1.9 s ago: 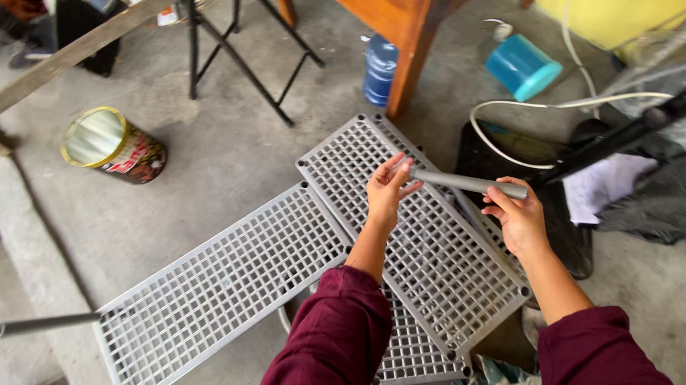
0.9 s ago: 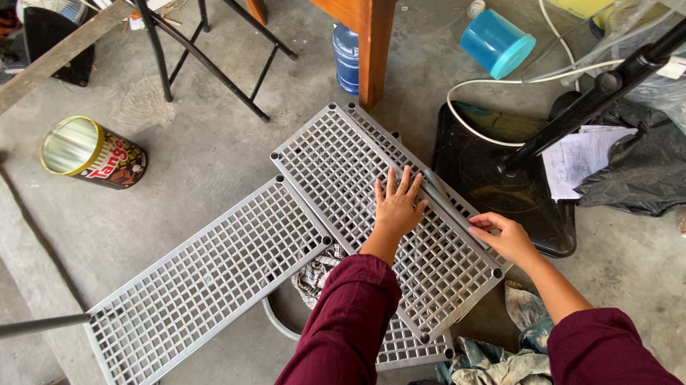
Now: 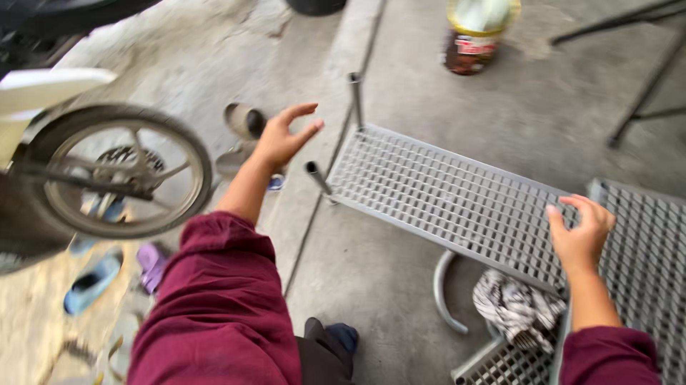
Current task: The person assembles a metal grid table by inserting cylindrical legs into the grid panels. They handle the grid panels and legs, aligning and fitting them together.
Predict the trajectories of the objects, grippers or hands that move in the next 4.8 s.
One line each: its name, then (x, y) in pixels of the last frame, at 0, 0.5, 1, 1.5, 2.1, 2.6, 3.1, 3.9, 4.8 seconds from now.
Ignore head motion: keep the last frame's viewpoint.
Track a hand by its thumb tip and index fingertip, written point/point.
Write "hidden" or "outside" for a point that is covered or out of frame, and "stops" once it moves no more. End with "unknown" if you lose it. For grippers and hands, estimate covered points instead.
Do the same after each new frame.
gray cylindrical leg tube: (319, 180) (323, 159) (329, 160) (326, 161) (321, 162) (315, 169) (325, 171) (315, 171) (324, 167)
left hand: (320, 131)/(314, 106) (342, 163)/(334, 155) (339, 170)/(337, 158) (338, 173)/(335, 152) (340, 173)/(335, 153) (345, 171)/(339, 155) (344, 173)/(339, 156) (341, 172)/(336, 152) (345, 178)/(339, 162)
right hand: (551, 212)/(562, 208) (304, 137)/(300, 127) (300, 160)/(317, 162) (302, 159)/(315, 164) (303, 149)/(312, 161) (311, 168)/(319, 156) (348, 170)/(349, 161) (325, 180)/(331, 165) (305, 157)/(314, 169)

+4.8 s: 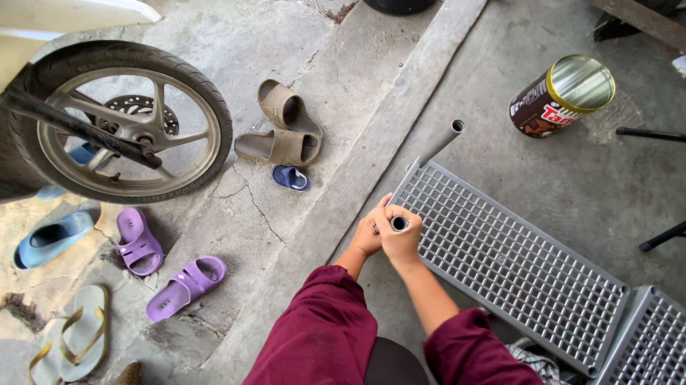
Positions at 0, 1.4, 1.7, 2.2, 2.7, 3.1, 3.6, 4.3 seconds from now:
gray grid panel: (654, 344) (654, 344) (654, 344) (654, 344) outside outside stops
gray cylindrical leg tube: (393, 225) outside outside outside outside outside hidden hidden
gray cylindrical leg tube: (441, 144) (441, 144) (441, 144) (441, 144) (441, 144) (441, 144) (441, 144) (437, 163)
left hand: (395, 230)/(394, 211) (391, 238)/(397, 222) (455, 254)/(480, 240) outside outside (514, 265)/(544, 241) (457, 171)/(440, 139) (445, 168)/(441, 166)
right hand: (377, 209)/(384, 225) outside outside outside outside (636, 382)/(650, 379) (462, 157)/(480, 137) (442, 141)/(452, 153)

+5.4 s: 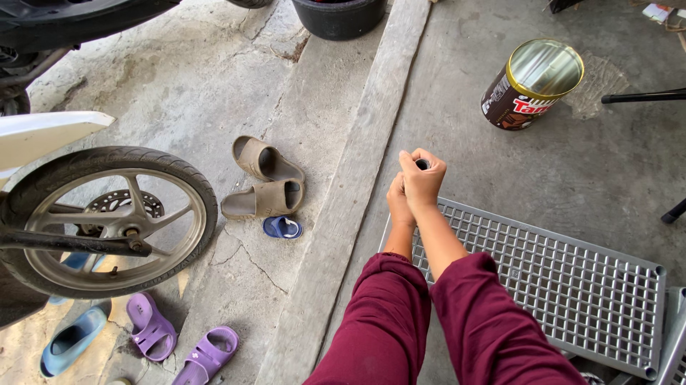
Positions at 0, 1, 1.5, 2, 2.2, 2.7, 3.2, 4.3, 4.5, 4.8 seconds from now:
gray cylindrical leg tube: (416, 174) (420, 173) (421, 173) (546, 132) (628, 175) outside outside outside outside outside
left hand: (418, 179)/(413, 179) (423, 183)/(415, 178) (419, 179)/(412, 177) (425, 181)/(418, 179) (501, 167)/(508, 152) outside outside (544, 348)/(548, 331) (500, 339)/(502, 325) (449, 290)/(436, 289)
right hand: (402, 150)/(408, 169) (413, 154)/(417, 169) (414, 151)/(417, 167) (607, 109)/(623, 109) (674, 181)/outside outside outside outside outside outside/(594, 375)

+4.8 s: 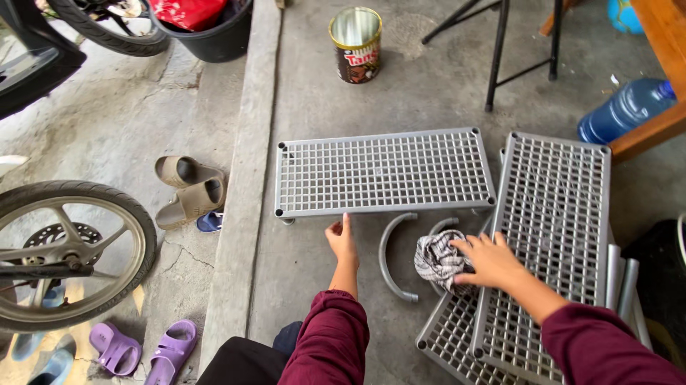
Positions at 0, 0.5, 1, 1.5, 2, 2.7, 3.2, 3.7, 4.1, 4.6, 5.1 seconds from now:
gray grid panel with short feet: (384, 171) (382, 175) (355, 143) (361, 149) (360, 159) (366, 176) (363, 119) (368, 179) stops
checkered cloth rag: (444, 260) (436, 268) (441, 280) stops
left hand: (346, 217)/(341, 222) (343, 204)/(340, 201) (315, 182)/(311, 165) (317, 193)/(308, 173) (307, 157)/(310, 162) (320, 151)/(319, 164) (317, 166)/(311, 148) (329, 210)/(325, 206) (328, 209)/(327, 207) (324, 201)/(297, 215) (366, 202)/(348, 173)
right hand: (457, 279)/(449, 235) (467, 270)/(448, 253) (459, 216)/(494, 171) (480, 175)/(483, 167) (481, 184)/(490, 162) (485, 164)/(494, 142) (480, 176)/(506, 149) (473, 222)/(485, 197) (473, 220)/(484, 197) (444, 217)/(459, 180) (378, 190)/(393, 168)

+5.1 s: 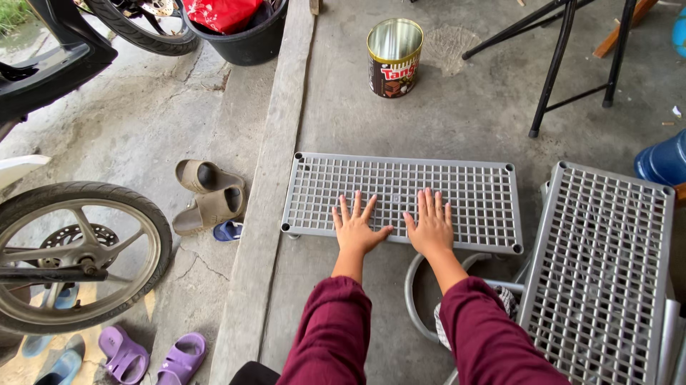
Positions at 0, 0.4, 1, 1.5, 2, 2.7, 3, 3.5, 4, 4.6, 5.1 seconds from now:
gray grid panel: (598, 278) (598, 278) (598, 278) (612, 319) (646, 321) (599, 244) stops
gray cylindrical leg tube: (502, 286) (502, 286) (502, 299) (503, 309) (567, 318) (484, 230) (372, 177) (390, 170) (468, 189) (417, 194) (449, 187)
checkered cloth rag: (472, 315) (472, 315) (472, 315) (472, 315) (472, 315) (472, 315) (472, 325) (501, 319) (469, 195) (556, 100) (472, 165)
left hand: (393, 229)/(374, 195) (394, 231)/(375, 197) (392, 235)/(374, 200) (393, 235)/(375, 200) (394, 233)/(373, 201) (476, 250)/(474, 239) (384, 190)/(382, 190) (402, 187)/(396, 189) (454, 220)/(445, 205) (422, 208)/(425, 221) (439, 190)/(451, 212)
right hand: (406, 215)/(423, 192) (409, 220)/(424, 196) (451, 284)/(453, 267) (492, 314)/(492, 298) (551, 313)/(548, 302) (485, 224)/(496, 207) (442, 333)/(469, 288) (491, 302)/(488, 303) (442, 194)/(472, 189) (543, 82)/(591, 73) (455, 166)/(483, 158)

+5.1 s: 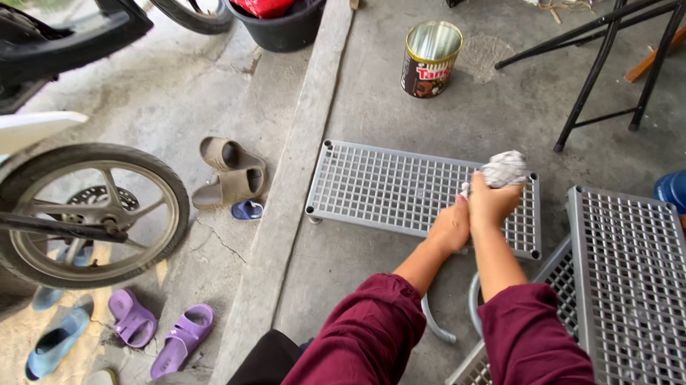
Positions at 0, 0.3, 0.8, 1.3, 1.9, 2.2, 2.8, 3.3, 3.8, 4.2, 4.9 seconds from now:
gray cylindrical leg tube: (475, 190) (450, 190) (311, 58) (321, 111) (322, 118) (324, 120) (326, 117) (323, 113) (331, 112) (318, 111) (323, 118)
checkered cloth rag: (501, 172) (621, 131) (453, 212) (453, 215) (455, 219) (452, 214) (434, 192) (416, 172) stops
left hand: (463, 193)/(471, 217) (443, 208)/(435, 207) (319, 82)/(315, 64) (327, 126)/(323, 114) (327, 131)/(324, 118) (328, 133)/(325, 122) (333, 131)/(328, 124) (332, 133)/(328, 127) (328, 135)/(327, 128) (322, 135)/(324, 122) (327, 133)/(322, 132)
right hand: (480, 172)/(509, 168) (651, 98)/outside (439, 225)/(463, 204) (442, 229)/(465, 208) (442, 230)/(464, 209) (437, 221)/(460, 201) (334, 108)/(351, 75) (310, 105)/(313, 89) (318, 101)/(329, 89) (302, 105)/(311, 89) (379, 160)/(383, 152)

